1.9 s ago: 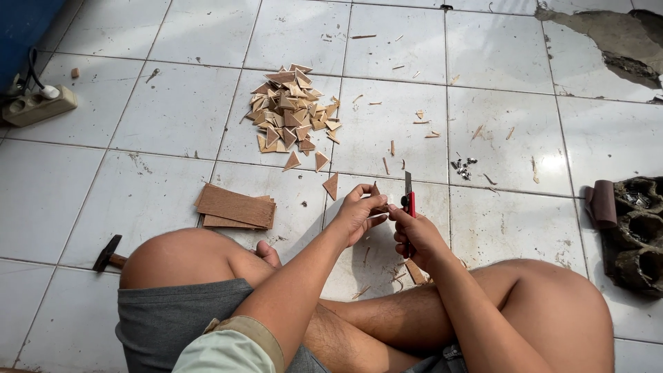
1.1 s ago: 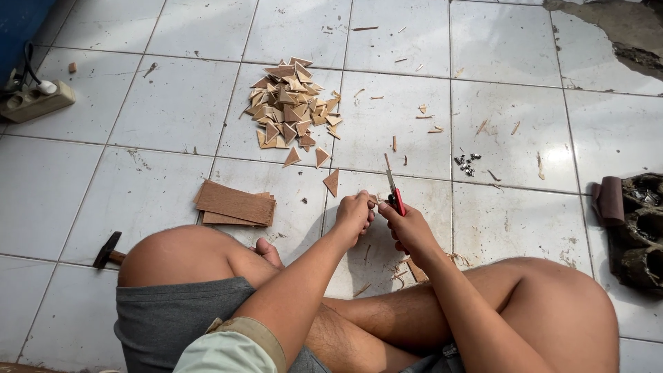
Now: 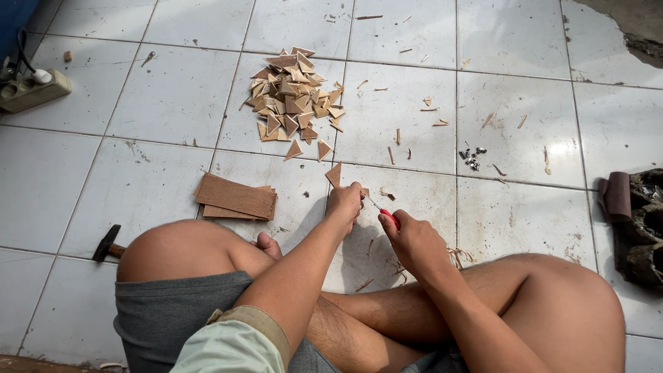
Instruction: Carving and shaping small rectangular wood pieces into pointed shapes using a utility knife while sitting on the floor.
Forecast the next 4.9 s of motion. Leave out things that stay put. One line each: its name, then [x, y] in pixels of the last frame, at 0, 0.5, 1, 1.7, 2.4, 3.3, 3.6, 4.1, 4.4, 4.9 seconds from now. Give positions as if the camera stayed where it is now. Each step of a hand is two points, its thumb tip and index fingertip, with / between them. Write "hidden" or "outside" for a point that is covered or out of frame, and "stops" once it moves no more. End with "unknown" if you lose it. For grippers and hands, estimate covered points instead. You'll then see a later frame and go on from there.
red utility knife: [386, 214] [382, 214] [380, 209] [404, 196] [443, 186] [416, 188] [393, 203] [388, 221] [385, 217] [387, 212]
small wood triangle: [364, 193] [365, 192] [365, 193] [359, 177] [350, 169] hidden hidden hidden hidden hidden
small wood triangle: [334, 175] [334, 175] [334, 175] [334, 175] hidden [389, 193] [369, 199] stops
left hand: [358, 189]/[363, 196] [357, 189]/[363, 199] [358, 192]/[364, 201] [361, 175]/[366, 188] [346, 177]/[347, 176] [389, 203]/[388, 201] [369, 200]/[367, 207] [358, 198]/[364, 203] stops
right hand: [385, 216]/[393, 231] [381, 213]/[388, 232] [379, 208]/[386, 228] [408, 197]/[406, 222] [428, 191]/[426, 195] [398, 196]/[401, 203] [391, 202]/[395, 214] [386, 222]/[397, 232] [385, 222]/[396, 232] [385, 213]/[396, 225]

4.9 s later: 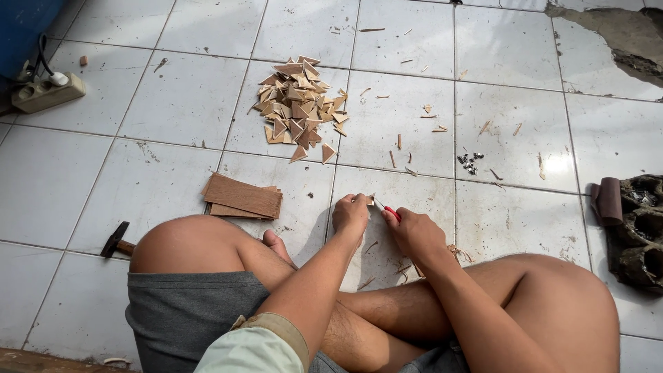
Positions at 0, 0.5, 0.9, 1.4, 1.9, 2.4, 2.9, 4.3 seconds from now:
red utility knife: [390, 211] [413, 189] [418, 191] [423, 191] [435, 193] [419, 192] [388, 211] [393, 211]
small wood triangle: [370, 200] [376, 201] [383, 200] [385, 193] [384, 203] [386, 191] [361, 197] [362, 197]
left hand: [363, 201]/[369, 204] [370, 200]/[372, 207] [400, 198]/[386, 202] [395, 193]/[382, 199] [390, 192]/[377, 194] [386, 187]/[380, 194] [351, 190]/[361, 204] [355, 193]/[361, 203]
right hand: [387, 212]/[397, 225] [412, 192]/[405, 214] [404, 193]/[409, 210] [406, 193]/[406, 206] [423, 188]/[423, 204] [397, 195]/[402, 204] [389, 211]/[390, 227] [393, 213]/[395, 235]

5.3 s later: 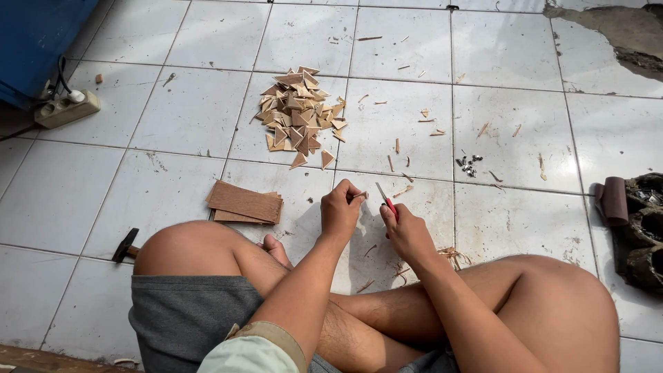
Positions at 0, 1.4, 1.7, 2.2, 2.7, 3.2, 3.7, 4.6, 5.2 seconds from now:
red utility knife: [390, 204] [381, 214] [398, 209] [470, 170] [474, 156] [469, 157] [470, 155] [463, 157] [462, 164]
small wood triangle: [362, 195] [359, 194] [325, 141] hidden hidden hidden hidden hidden hidden
rectangular wood strip: [245, 201] [245, 201] [245, 201] [245, 201] [245, 201] [245, 201] [245, 201] [245, 201] [299, 165]
pale wood triangle: hidden hidden hidden hidden hidden [369, 74] [336, 122] stops
left hand: [360, 200]/[358, 198] [360, 198]/[356, 197] [314, 139]/[314, 138] [398, 152]/[372, 125] [451, 212]/[451, 208] [414, 90]/[398, 66] [443, 157]/[452, 129] [359, 92]/[341, 68] [297, 166]/[317, 155]
right hand: [384, 206]/[389, 217] [382, 216]/[389, 235] [399, 208]/[398, 232] [487, 159]/[464, 168] [495, 143]/[473, 149] [488, 150]/[470, 148] [489, 150]/[469, 149] [478, 153]/[461, 151] [461, 165]/[450, 177]

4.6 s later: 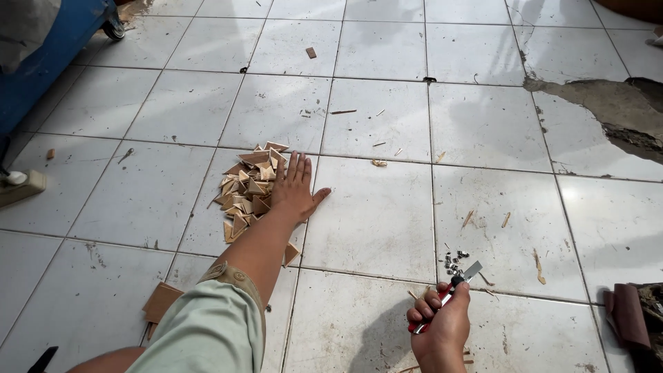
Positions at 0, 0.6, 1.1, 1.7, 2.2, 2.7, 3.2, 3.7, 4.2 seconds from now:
red utility knife: [449, 292] [447, 312] [462, 353] [397, 370] [367, 325] [357, 309] outside outside [389, 361]
rectangular wood strip: [163, 303] [258, 272] [256, 298] [317, 331] [336, 319] [341, 312] [342, 317] outside outside
left hand: [327, 188]/[307, 159] [254, 277]/[278, 262] [249, 319]/[256, 287] [324, 341]/[330, 309] [327, 338]/[334, 324] [334, 330]/[333, 322] [336, 331]/[332, 319] [313, 369]/[336, 349] outside
right hand: [466, 287]/[446, 285] [445, 316]/[433, 325] [455, 360]/[441, 363] [392, 362]/[386, 366] [358, 338]/[369, 339] [355, 324]/[369, 329] outside outside/[391, 364] outside/[373, 359]

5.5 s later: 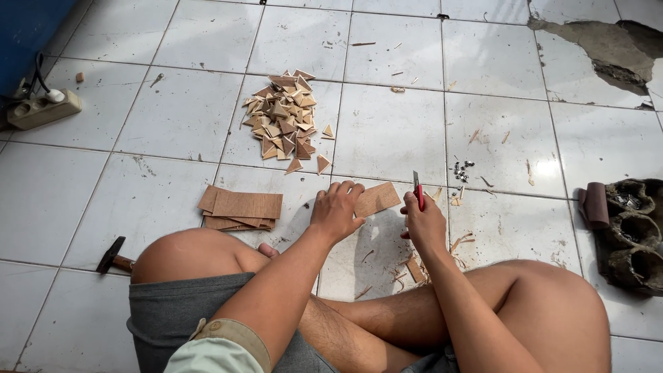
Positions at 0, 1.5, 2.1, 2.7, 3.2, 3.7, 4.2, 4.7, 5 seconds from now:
red utility knife: [418, 194] [388, 240] [422, 204] [402, 201] [453, 196] [399, 199] [380, 197] stops
rectangular wood strip: [372, 201] [371, 203] [382, 219] [364, 192] [363, 198] [378, 204] [376, 197] stops
square wood piece: hidden hidden hidden [384, 210] [415, 213] [425, 215] stops
left hand: [360, 218]/[361, 189] [361, 216]/[360, 203] [388, 208]/[385, 210] [359, 199]/[369, 190] [362, 199]/[353, 178] [361, 210]/[367, 206] stops
right hand: [409, 194]/[405, 203] [386, 248]/[396, 258] [407, 212]/[407, 211] [385, 210]/[396, 215] [430, 207]/[441, 196] [394, 200]/[394, 205] [378, 203]/[385, 212] stops

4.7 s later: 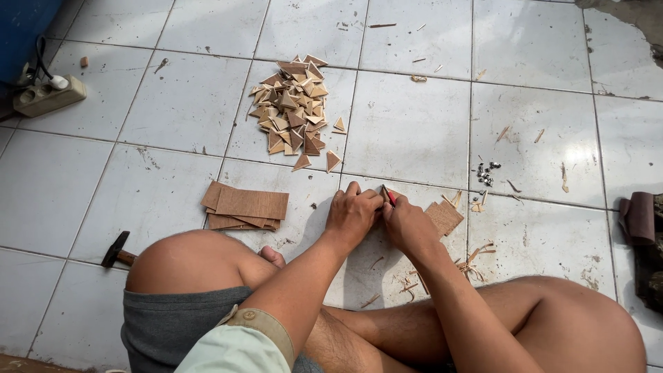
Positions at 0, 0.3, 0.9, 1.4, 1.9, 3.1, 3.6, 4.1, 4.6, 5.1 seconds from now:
red utility knife: [391, 197] [390, 196] [402, 232] [404, 252] [437, 207] [398, 192] [414, 238] [412, 191] [432, 207] [400, 211]
rectangular wood strip: [390, 197] [389, 196] [392, 207] [386, 212] [398, 196] [396, 193] [395, 202] [394, 202] [402, 219] [388, 218]
left hand: [372, 206]/[379, 208] [374, 207]/[378, 207] [381, 215]/[376, 211] [380, 225]/[374, 216] [388, 195]/[383, 191] [383, 198]/[381, 198] [385, 207]/[379, 202] [381, 241]/[363, 241] [384, 218]/[372, 191] [381, 224]/[380, 229]
right hand: [389, 206]/[398, 213] [388, 203]/[395, 210] [401, 239]/[409, 251] [398, 260]/[410, 270] [432, 211]/[423, 220] [396, 200]/[405, 209] [412, 249]/[423, 260] [404, 209]/[415, 191] [409, 222]/[418, 223] [398, 227]/[403, 230]

